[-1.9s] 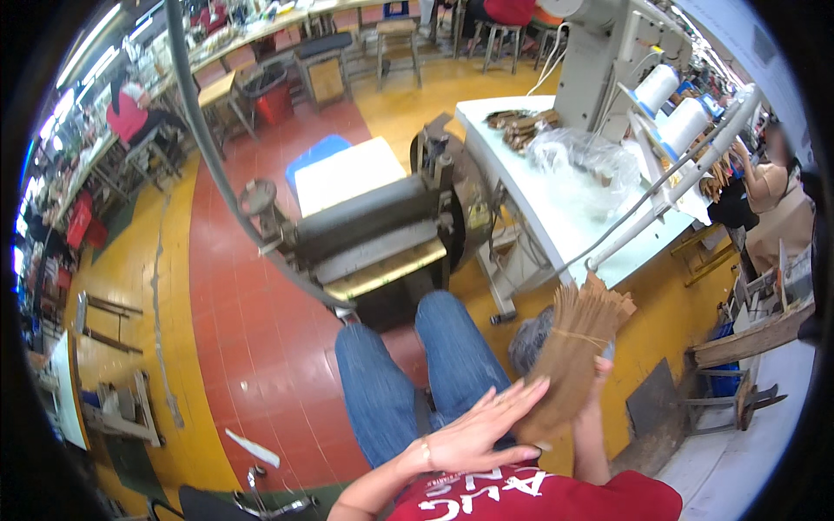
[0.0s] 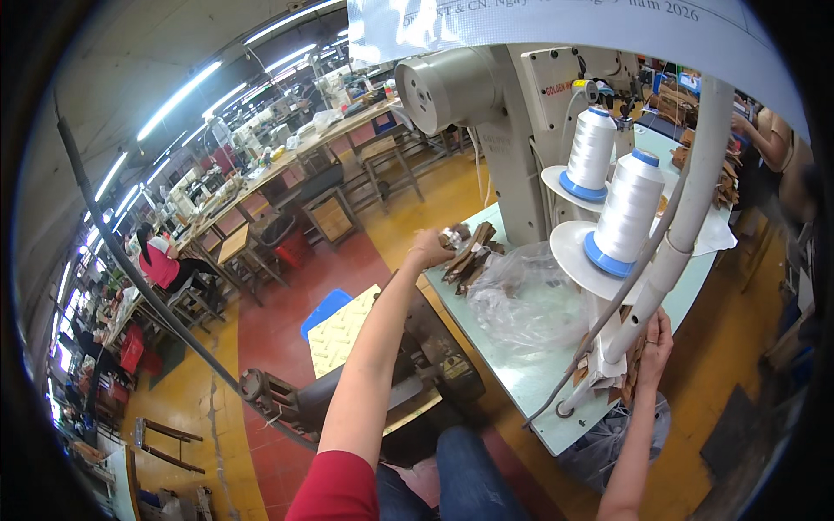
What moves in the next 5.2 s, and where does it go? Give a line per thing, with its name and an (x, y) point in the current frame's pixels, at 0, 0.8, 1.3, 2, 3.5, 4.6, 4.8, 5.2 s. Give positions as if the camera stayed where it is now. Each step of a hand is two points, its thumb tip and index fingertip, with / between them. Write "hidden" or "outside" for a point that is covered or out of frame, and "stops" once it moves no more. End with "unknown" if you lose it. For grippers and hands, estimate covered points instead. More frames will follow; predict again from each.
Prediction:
large bundle of wide brown leather pieces: (635, 365) (626, 326) stops
bundle of narrow brown leather strips: (453, 240) outside outside (322, 516) (354, 503) (373, 498) (361, 498) (346, 506)
rubber band: hidden hidden hidden (362, 499) (410, 484) (442, 417) hidden hidden
left hand: (452, 256)/(438, 242) (370, 512)/(412, 466) (372, 511)/(402, 517) (359, 500)/(377, 495) (397, 501)/(412, 496) (417, 511)/(409, 475) (411, 514)/(394, 470) (383, 509)/(400, 507)
right hand: (655, 318)/(651, 308) (553, 455)/(554, 443) outside/(386, 515) (367, 492)/(367, 500) (412, 472)/(427, 483) (442, 410)/(452, 408) (524, 323)/(541, 312) (540, 313)/(553, 275)

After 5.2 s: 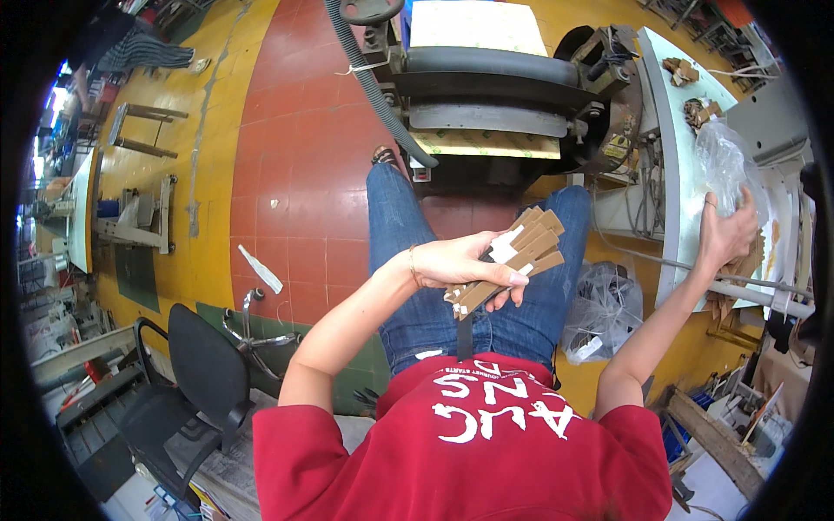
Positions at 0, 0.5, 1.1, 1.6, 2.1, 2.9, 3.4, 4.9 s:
bundle of narrow brown leather strips: (508, 262) (514, 275) (499, 295) (543, 263) (464, 196) (461, 187) (456, 186) (448, 186)
brown leather strip with white tab: hidden hidden hidden hidden hidden (469, 174) (471, 174) (489, 47)
left hand: (525, 278)/(527, 279) (537, 287)/(537, 280) (530, 280)/(531, 281) (514, 324)/(495, 206) (467, 172)/(477, 163) (468, 176)/(471, 156) (467, 173)/(470, 157) (459, 169)/(462, 156)
right hand: (717, 194)/(746, 189) (527, 270)/(527, 208) (512, 260)/(516, 254) (561, 229)/(552, 232) (468, 232)/(504, 205) (485, 197)/(497, 192) (489, 198)/(498, 196) (486, 192)/(487, 191)

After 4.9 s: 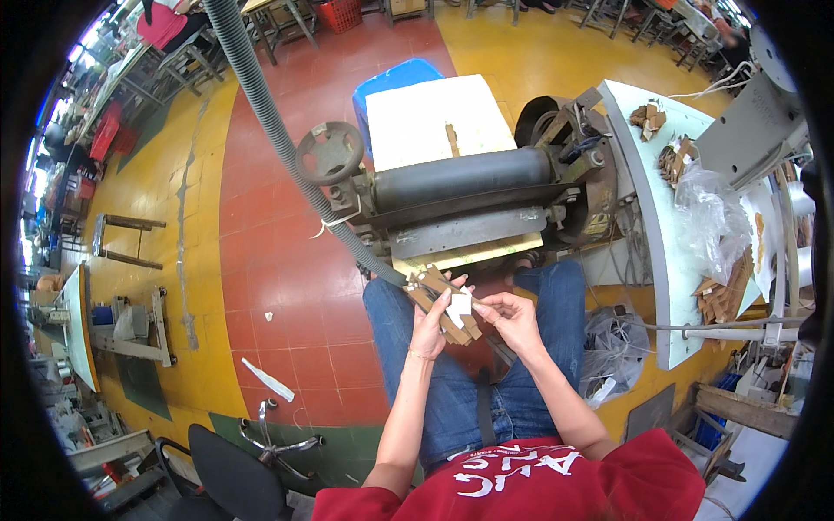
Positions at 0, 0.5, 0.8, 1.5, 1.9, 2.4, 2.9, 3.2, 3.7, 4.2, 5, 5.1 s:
bundle of narrow brown leather strips: (442, 307) (451, 312) (455, 317) (430, 336) (432, 345) (442, 330) (440, 338) (440, 322) (448, 314) (452, 326) (481, 357) (484, 358)
brown leather strip with white tab: (452, 289) (463, 283) (477, 288) (495, 269) (493, 264) (491, 239) (489, 236) (480, 263) (475, 295) (490, 325) (519, 368) (521, 371)
white paper label: (460, 305) (455, 316) (453, 322) (448, 335) (449, 346) (462, 326) (461, 335) (456, 318) hidden hidden hidden hidden
left hand: (449, 291)/(449, 272) (462, 304)/(460, 286) (471, 313)/(471, 290) (441, 333)/(434, 309) (441, 342)/(435, 319) (448, 322)/(446, 308) (448, 332)/(444, 316) (448, 317)/(446, 299) (460, 301)/(461, 291) (470, 320)/(465, 303) (505, 356)/(498, 340) (507, 358)/(501, 342)
right hand: (479, 306)/(480, 301) (489, 301)/(485, 297) (492, 300)/(488, 298) (507, 283)/(501, 284) (505, 281)/(502, 285) (502, 277)/(496, 272) (494, 256)/(488, 262) (498, 287)/(491, 293) (502, 322)/(508, 319) (514, 340)/(508, 340) (538, 366)/(540, 364) (537, 366)/(539, 364)

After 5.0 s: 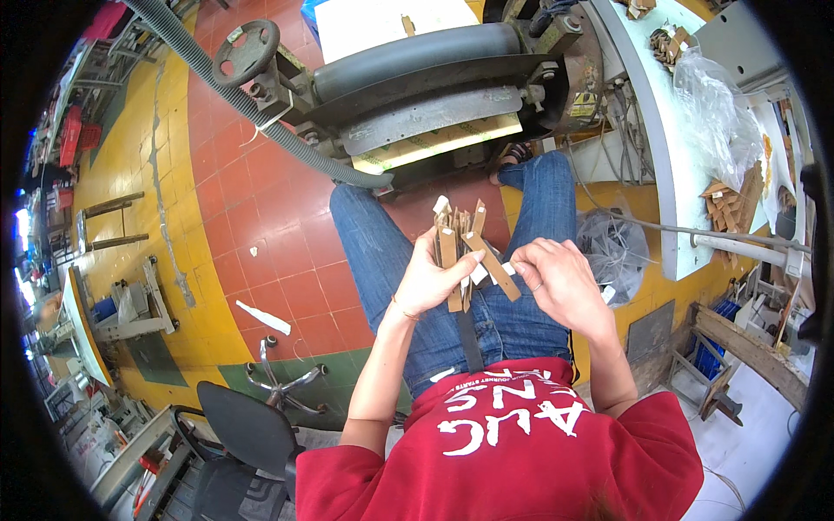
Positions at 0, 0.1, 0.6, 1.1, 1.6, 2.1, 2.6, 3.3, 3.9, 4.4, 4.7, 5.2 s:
bundle of narrow brown leather strips: (455, 258) (458, 259) (455, 258) (419, 234) (394, 232) (408, 230) (413, 236) (430, 238) (431, 236) (433, 243) (438, 247) (440, 248)
brown leather strip with white tab: (494, 267) (496, 271) (495, 268) (488, 185) (443, 89) (406, 26) stops
white paper label: hidden hidden hidden (444, 241) (418, 232) (433, 228) (478, 235) (494, 210) hidden hidden hidden hidden
left hand: (482, 255)/(473, 237) (485, 258)/(478, 238) (480, 253)/(476, 239) (435, 222)/(440, 212) (400, 217)/(400, 197) (420, 219)/(417, 199) (419, 226)/(423, 197) (437, 223)/(437, 212) (434, 227)/(432, 201) (443, 237)/(440, 209) (450, 241)/(449, 218) (461, 243)/(456, 224)
right hand: (522, 267)/(525, 264) (522, 267)/(524, 264) (516, 265)/(517, 251) (503, 198)/(493, 201) (496, 132)/(486, 133) (441, 236)/(446, 220) (484, 232)/(479, 211) (492, 229)/(494, 217) (681, 143)/(699, 139) (486, 255)/(481, 246) (484, 255)/(483, 246) (494, 247)/(494, 242)

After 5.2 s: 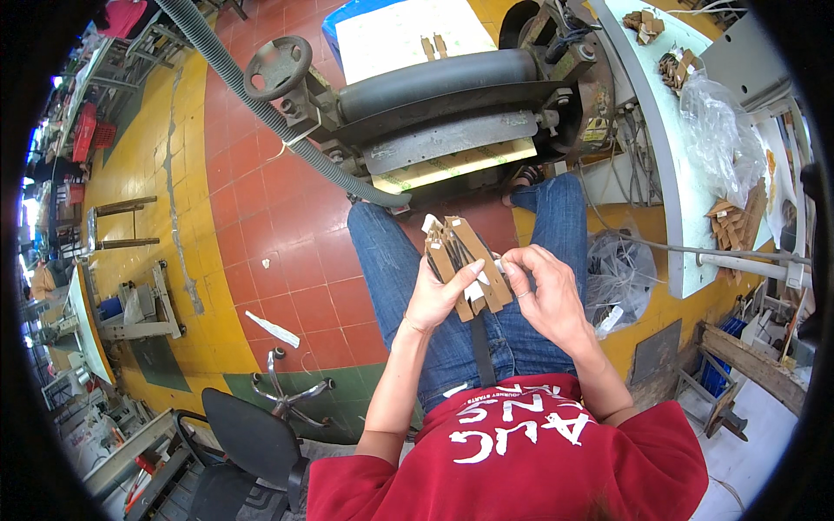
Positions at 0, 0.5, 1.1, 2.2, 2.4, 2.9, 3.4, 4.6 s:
bundle of narrow brown leather strips: (459, 267) (458, 268) (445, 247) (436, 239) (433, 241) (434, 241) (437, 240) (423, 233)
brown leather strip with white tab: (482, 260) (485, 250) (470, 214) (427, 51) stops
brown leather strip with white tab: hidden hidden hidden (458, 224) (457, 221) (459, 227) (461, 230) (425, 47)
left hand: (479, 263)/(474, 244) (479, 260)/(468, 243) (461, 227)/(455, 219) (446, 224)/(441, 201) (443, 223)/(441, 211) (455, 222)/(450, 217) (465, 230)/(457, 224) (421, 221)/(425, 200)
right hand: (510, 267)/(510, 262) (510, 262)/(505, 262) (485, 230)/(479, 227) (477, 241)/(476, 237) (480, 239)/(476, 234) (485, 234)/(483, 238) (485, 235)/(485, 235) (485, 209)/(474, 216)

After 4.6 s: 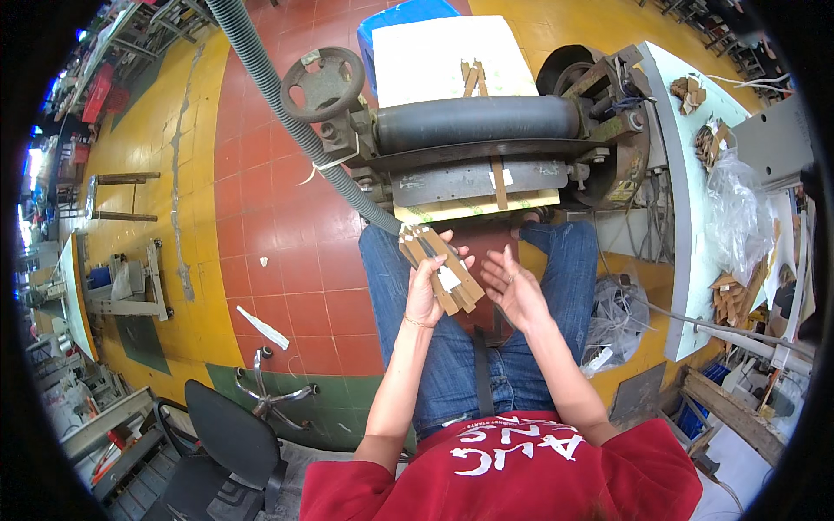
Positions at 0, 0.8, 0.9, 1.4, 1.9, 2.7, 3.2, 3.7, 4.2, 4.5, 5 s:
bundle of narrow brown leather strips: (440, 270) (437, 278) (442, 275) (450, 270) (446, 272) (455, 277) (457, 277) (458, 271) (433, 280) (447, 273) (441, 275)
brown leather strip with white tab: hidden hidden hidden (476, 262) (479, 262) (486, 271) (487, 273) (492, 257) (495, 168) (471, 79) (471, 79)
brown leather strip with white tab: hidden hidden hidden hidden hidden hidden hidden hidden hidden (463, 268) (466, 251)
left hand: (441, 258)/(447, 236) (441, 267)/(446, 244) (445, 263)/(446, 241) (462, 254)/(457, 241) (464, 252)/(459, 241) (477, 265)/(471, 257) (480, 268)/(473, 257) (476, 257)/(471, 248) (444, 262)/(439, 252) (446, 254)/(451, 242) (459, 262)/(456, 243)
right hand: (504, 252)/(490, 255) (500, 221)/(512, 199) (495, 251)/(502, 242) (488, 275)/(488, 272) (494, 273)/(492, 269) (503, 278)/(502, 270) (505, 273)/(504, 271) (500, 271)/(493, 269) (510, 182)/(516, 178) (499, 271)/(491, 266) (490, 279)/(485, 274)

